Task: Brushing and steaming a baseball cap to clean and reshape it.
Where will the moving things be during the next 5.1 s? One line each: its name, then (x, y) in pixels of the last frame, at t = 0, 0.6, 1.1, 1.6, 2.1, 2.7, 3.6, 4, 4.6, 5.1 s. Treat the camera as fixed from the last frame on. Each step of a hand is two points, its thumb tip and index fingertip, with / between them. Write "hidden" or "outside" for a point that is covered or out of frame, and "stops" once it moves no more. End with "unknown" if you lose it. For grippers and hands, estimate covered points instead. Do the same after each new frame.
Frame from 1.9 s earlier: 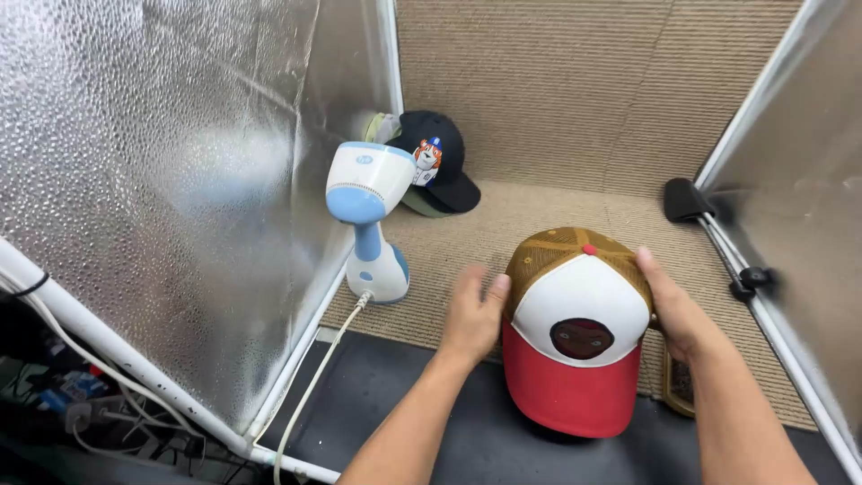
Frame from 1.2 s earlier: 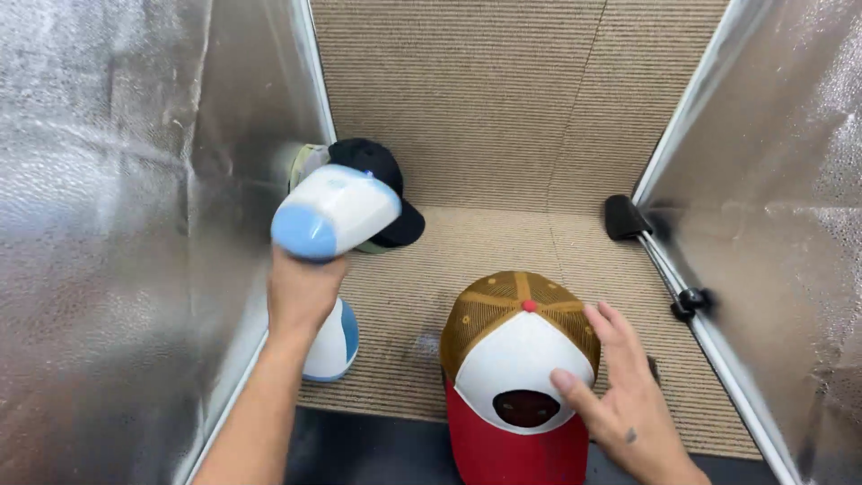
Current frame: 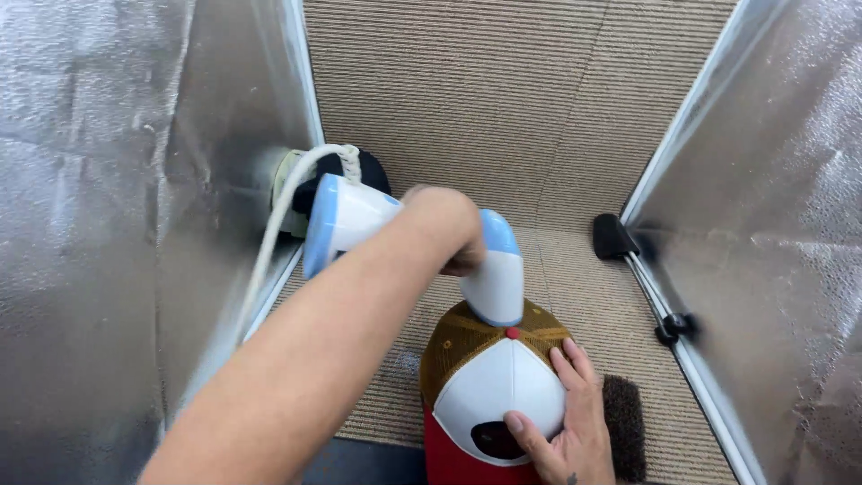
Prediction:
white and blue handheld steamer: (401, 240) (481, 221) (400, 227) (453, 222) (344, 295) (310, 407) (335, 430) (334, 386) (376, 276) (409, 249)
red, white and brown trucker cap: (496, 391) (505, 387) (497, 392) (500, 390) (499, 396) (497, 402) (494, 400) (490, 400) (495, 398) (502, 410)
left hand: (441, 262)/(440, 268) (535, 267)/(525, 266) (444, 258)/(439, 270) (504, 258)/(500, 265) (379, 307)/(372, 300) (362, 388)/(353, 375) (383, 406)/(371, 402) (388, 373)/(372, 357) (406, 294)/(406, 265) (458, 268)/(464, 276)
right hand: (513, 419)/(559, 349) (513, 420)/(559, 351) (510, 421)/(558, 352) (513, 421)/(558, 350) (517, 424)/(560, 355) (514, 318)/(516, 293) (513, 318)/(510, 295) (510, 314)/(507, 295) (539, 294)/(529, 275) (539, 282)/(531, 269)

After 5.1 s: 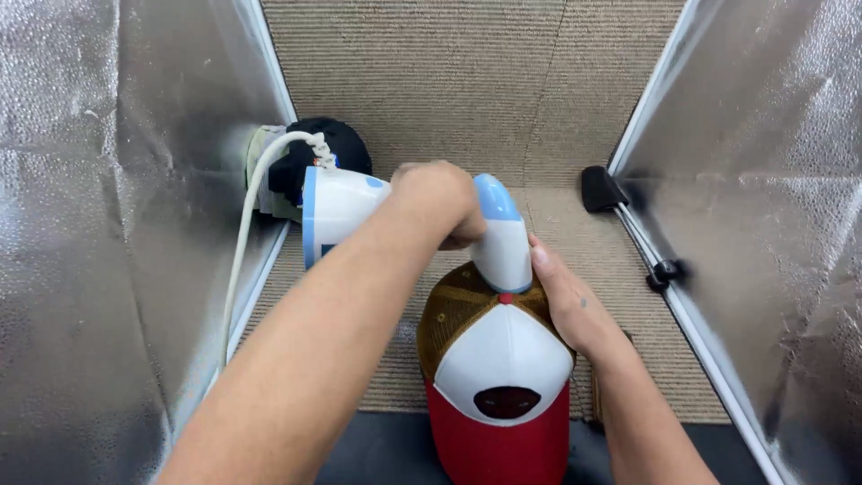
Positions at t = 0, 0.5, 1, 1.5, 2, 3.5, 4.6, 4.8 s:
white and blue handheld steamer: (391, 216) (409, 202) (433, 186) (340, 221) (340, 351) (373, 448) (354, 414) (367, 438)
red, white and brown trucker cap: (498, 366) (497, 369) (495, 368) (497, 368) (501, 366) (509, 349) stops
left hand: (443, 230)/(450, 239) (466, 231)/(465, 220) (500, 232)/(489, 215) (385, 255)/(390, 255) (388, 324)/(357, 303) (396, 423)/(390, 406) (375, 356)/(377, 374) (390, 419)/(386, 410)
right hand: (526, 237)/(518, 225) (532, 230)/(523, 220) (603, 245)/(566, 234) (585, 246)/(561, 235) (572, 244)/(544, 240) (477, 268)/(456, 260) (457, 278)/(444, 268) (455, 278)/(444, 269)

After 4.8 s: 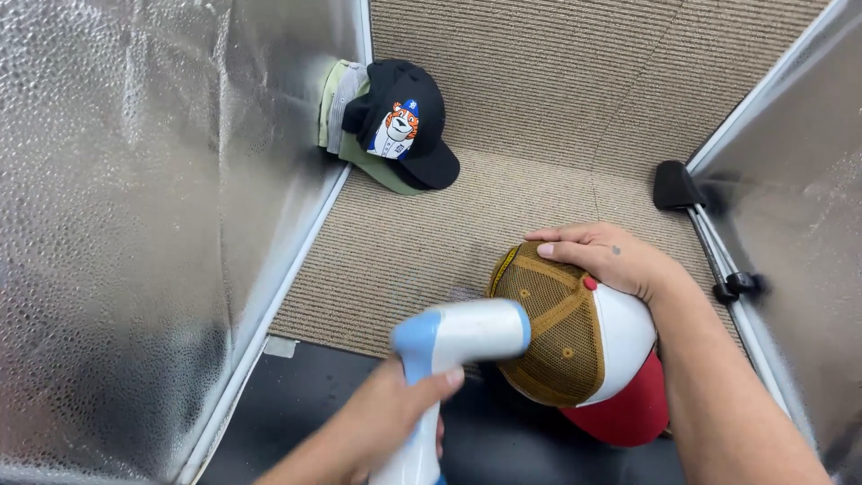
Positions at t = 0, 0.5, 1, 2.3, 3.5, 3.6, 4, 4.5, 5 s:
white and blue handheld steamer: (428, 391) (432, 372) (487, 301) (430, 385) (557, 351) (607, 348) (715, 377) (693, 394) (699, 379)
red, white and brown trucker cap: (579, 337) (580, 335) (580, 355) (574, 331) (497, 296) (497, 296) (539, 339) (505, 331) (516, 332)
left hand: (457, 377)/(447, 368) (463, 387)/(422, 335) (528, 313)/(491, 268) (458, 413)/(446, 361) (605, 429)/(559, 354) (669, 426)/(619, 334) (617, 319)/(582, 270) (515, 274)/(514, 240) (499, 323)/(441, 295)
right hand: (542, 251)/(524, 240) (543, 250)/(524, 239) (542, 241)/(529, 237) (561, 216)/(546, 226) outside/(590, 401) (597, 456)/(631, 379) (722, 349)/(726, 309) (697, 365)/(697, 342) (733, 359)/(690, 343)

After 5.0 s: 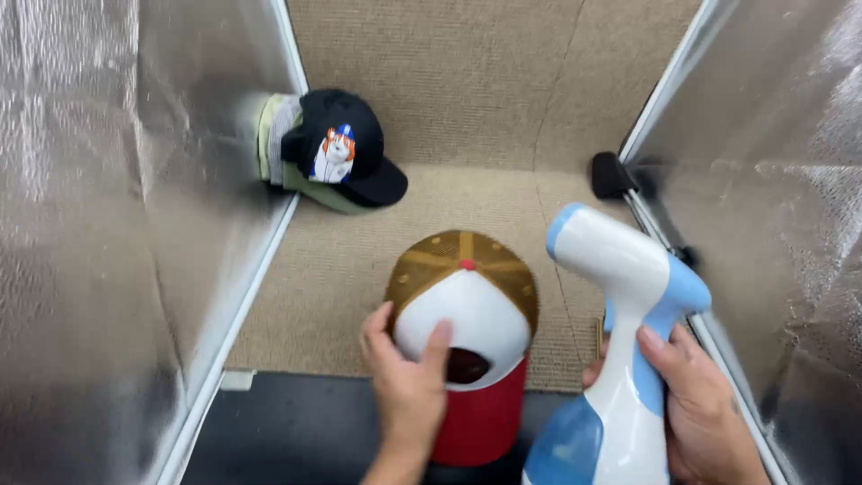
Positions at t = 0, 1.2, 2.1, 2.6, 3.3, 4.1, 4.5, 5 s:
white and blue handheld steamer: (624, 353) (371, 354) (365, 384) (368, 375) (353, 320) (420, 273) (366, 375) (375, 373)
red, white and brown trucker cap: (462, 334) (503, 315) (505, 288) (501, 290) (517, 294) (515, 328) (512, 291) (498, 293)
left hand: (442, 327)/(389, 308) (379, 355)/(399, 308) (373, 407)/(382, 366) (379, 395)/(363, 332) (410, 313)/(413, 287) (494, 261)/(486, 253) (392, 364)/(370, 321) (413, 323)/(403, 328)
right hand: (646, 330)/(615, 321) (582, 286)/(591, 259) (501, 227)/(497, 221) (485, 214)/(486, 234) (493, 210)/(503, 239) (499, 209)/(493, 220) (496, 212)/(491, 222) (498, 210)/(499, 237)

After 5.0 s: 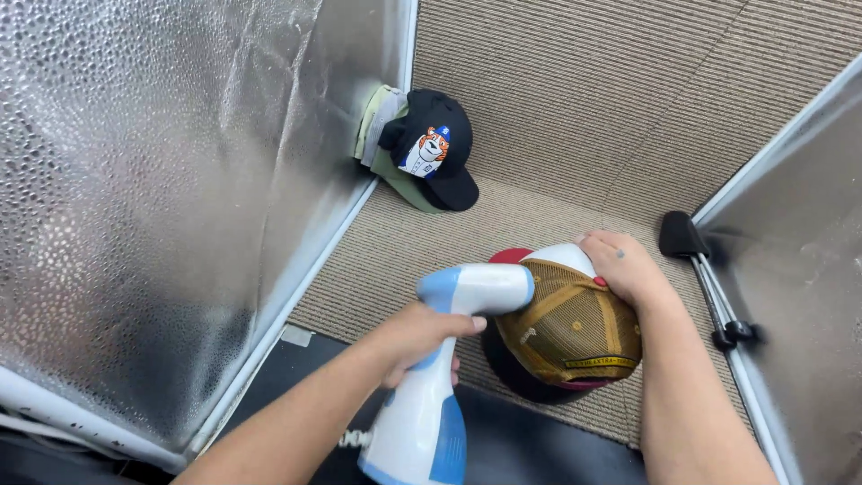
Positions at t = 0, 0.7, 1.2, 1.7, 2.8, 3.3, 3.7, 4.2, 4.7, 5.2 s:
white and blue handheld steamer: (434, 364) (429, 379) (412, 320) (447, 247) (439, 380) (434, 388) (489, 379) (440, 338) (422, 281) (479, 345)
red, white and brown trucker cap: (566, 317) (563, 316) (565, 316) (571, 322) (568, 315) (570, 313) (566, 291) (573, 316) (571, 314) (588, 334)
left hand: (483, 325)/(466, 328) (475, 359)/(454, 361) (465, 316)/(454, 301) (504, 276)/(501, 237) (465, 388)/(467, 358) (455, 388)/(456, 366) (520, 382)/(515, 363) (482, 351)/(464, 304) (455, 258)/(440, 252) (504, 313)/(507, 318)
right hand: (582, 238)/(574, 264) (579, 242)/(567, 256) (579, 242)/(567, 256) (578, 239)/(562, 251) (580, 242)/(581, 265) (580, 240)/(586, 266) (577, 240)/(589, 265) (581, 243)/(570, 256) (644, 234)/(646, 240) (656, 297)/(662, 285)

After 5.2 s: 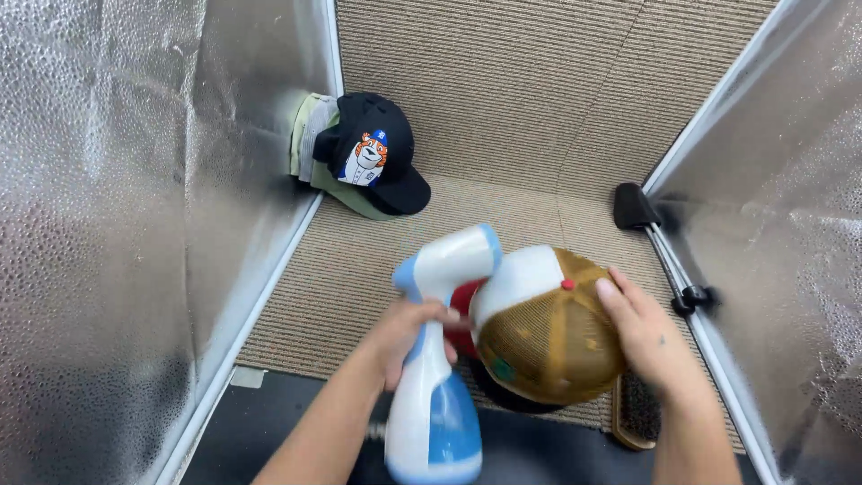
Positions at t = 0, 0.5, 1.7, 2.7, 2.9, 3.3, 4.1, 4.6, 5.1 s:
white and blue handheld steamer: (434, 353) (379, 356) (420, 309) (390, 318) (414, 311) (420, 332) (351, 376) (383, 462) (380, 458)
red, white and brown trucker cap: (544, 323) (530, 346) (537, 357) (524, 343) (524, 346) (525, 345) (534, 340) (529, 336) (530, 333)
left hand: (455, 316)/(461, 320) (405, 371)/(395, 368) (504, 315)/(501, 310) (440, 338)/(426, 285) (485, 310)/(463, 264) (481, 319)/(453, 273) (381, 396)/(406, 340) (434, 455)/(438, 444) (436, 446)/(433, 439)
right hand: (601, 281)/(610, 264) (555, 236)/(547, 255) (545, 245)/(529, 244) (543, 246)/(526, 241) (541, 246)/(528, 243) (543, 247)/(532, 242) (544, 248)/(532, 253) (546, 250)/(533, 245) (548, 252)/(535, 247)

